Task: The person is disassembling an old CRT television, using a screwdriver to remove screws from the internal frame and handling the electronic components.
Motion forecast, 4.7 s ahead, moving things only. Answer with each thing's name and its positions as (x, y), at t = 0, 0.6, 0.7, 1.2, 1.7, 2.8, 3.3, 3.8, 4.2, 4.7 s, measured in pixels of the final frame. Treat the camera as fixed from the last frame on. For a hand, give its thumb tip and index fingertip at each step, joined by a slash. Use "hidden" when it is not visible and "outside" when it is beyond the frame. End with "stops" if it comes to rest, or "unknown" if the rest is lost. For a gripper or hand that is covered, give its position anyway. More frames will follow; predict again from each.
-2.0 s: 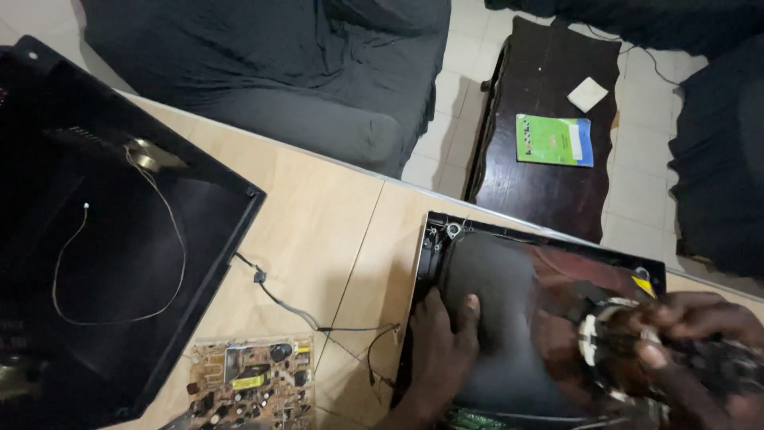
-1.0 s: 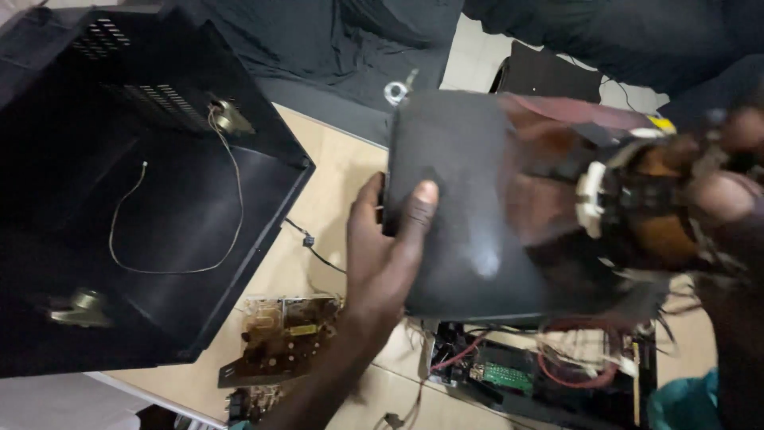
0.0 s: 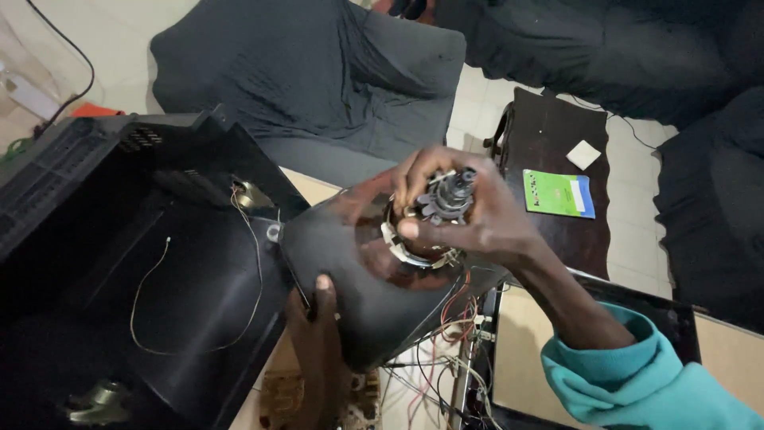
CRT picture tube: (388, 257) (375, 266) (375, 267) (378, 268) (372, 279) (384, 272) stops
left hand: (321, 279)/(317, 274) (353, 309)/(343, 326) (357, 310)/(347, 320) (369, 315)/(351, 315) (363, 332)/(347, 335) outside outside outside outside outside
right hand: (401, 231)/(410, 204) (382, 244)/(389, 224) (383, 244)/(389, 223) (387, 243)/(392, 224) (390, 263)/(386, 241) unknown

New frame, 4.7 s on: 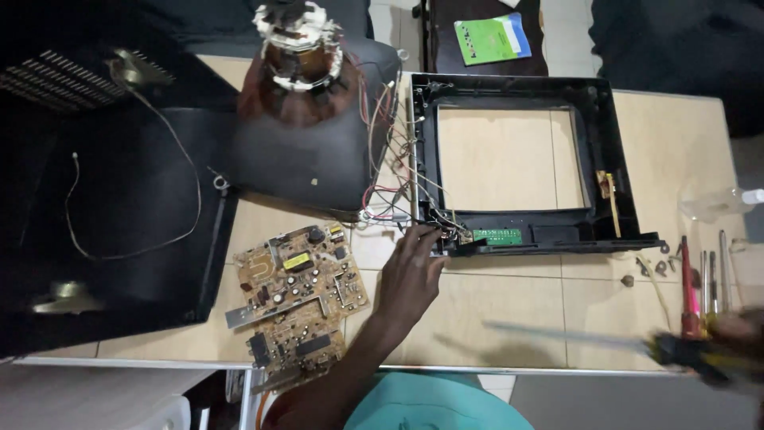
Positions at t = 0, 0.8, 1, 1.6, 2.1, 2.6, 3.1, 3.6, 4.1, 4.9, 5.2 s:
black-handled screwdriver: (605, 300) (484, 216) (483, 212) (485, 202) (479, 198) (452, 206) (453, 244) (452, 228) (474, 206) (506, 215) (510, 216)
left hand: (445, 262)/(441, 235) (441, 262)/(441, 238) (444, 262)/(440, 239) (445, 261)/(439, 238) (436, 262)/(437, 240) (441, 265)/(439, 240) (431, 262)/(432, 232) (439, 263)/(438, 239) (431, 265)/(441, 236) (495, 233)/(473, 223) (459, 236)/(489, 214)

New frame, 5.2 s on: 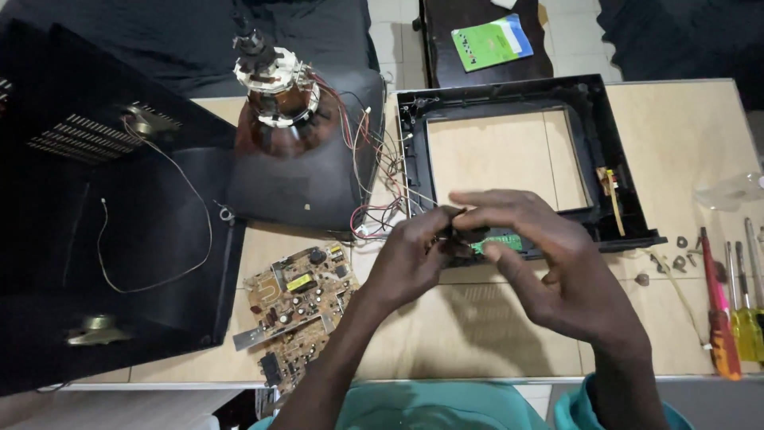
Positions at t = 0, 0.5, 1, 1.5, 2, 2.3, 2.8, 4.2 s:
left hand: (441, 251)/(467, 228) (455, 247)/(454, 235) (463, 258)/(444, 236) (455, 247)/(452, 225) (449, 244)/(451, 232) (428, 251)/(454, 232) (428, 256)/(437, 243) (434, 259)/(438, 245)
right hand: (479, 254)/(455, 227) (459, 259)/(453, 232) (441, 262)/(437, 234) (442, 251)/(457, 199) (443, 245)/(456, 196) (444, 250)/(439, 204) (456, 245)/(459, 200) (443, 238)/(444, 212)

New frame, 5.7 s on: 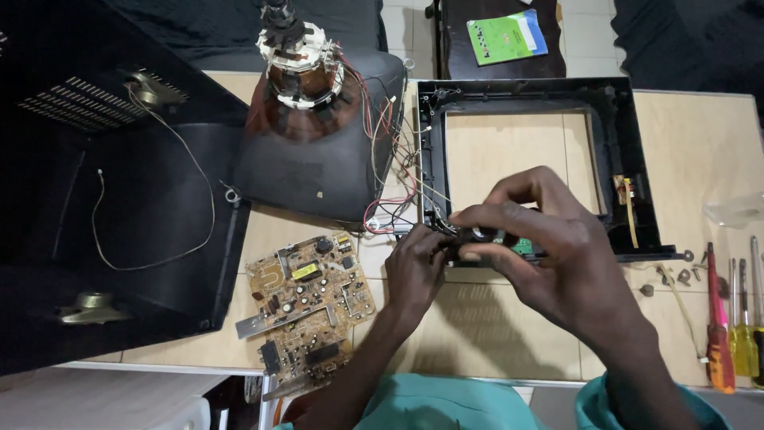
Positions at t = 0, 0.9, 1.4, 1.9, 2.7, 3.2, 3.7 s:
black-handled screwdriver: (474, 236) (490, 235) (493, 229) (486, 229) (557, 242) (644, 323) (673, 356)
left hand: (440, 251)/(448, 242) (442, 254)/(448, 241) (441, 252)/(448, 239) (445, 251)/(450, 241) (442, 251)/(449, 244) (382, 269)/(380, 268) (416, 289)/(410, 291)
right hand: (470, 254)/(457, 216) (477, 248)/(470, 225) (480, 240)/(479, 213) (483, 246)/(466, 217) (598, 258)/(608, 213) outside/(738, 291) outside

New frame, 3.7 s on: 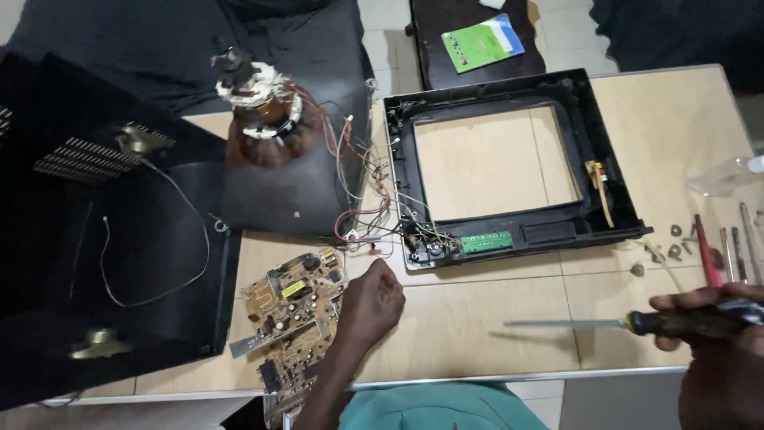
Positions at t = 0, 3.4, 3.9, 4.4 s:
black-handled screwdriver: (645, 324) hidden hidden (622, 193)
left hand: (397, 288)/(392, 290) (421, 233)/(426, 232) (438, 205)/(448, 203) (424, 248)/(441, 222)

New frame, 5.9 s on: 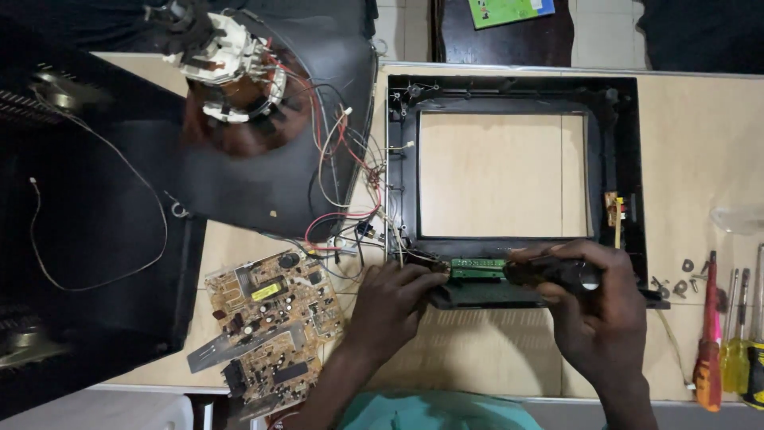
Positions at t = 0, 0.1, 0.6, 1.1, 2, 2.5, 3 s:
black-handled screwdriver: (525, 272) (521, 275) (510, 281) (484, 291) (485, 309) (488, 278) (502, 262)
left hand: (419, 302)/(446, 277) (419, 303)/(445, 277) (417, 305)/(446, 277) (414, 303)/(445, 278) (400, 301)/(443, 273) (490, 286)/(478, 273) (474, 271)/(504, 259)
right hand: (548, 288)/(564, 255) (544, 287)/(559, 259) (514, 297)/(526, 259) (497, 299)/(473, 278) (513, 318)/(473, 304) (493, 318)/(485, 267) (543, 288)/(506, 269)

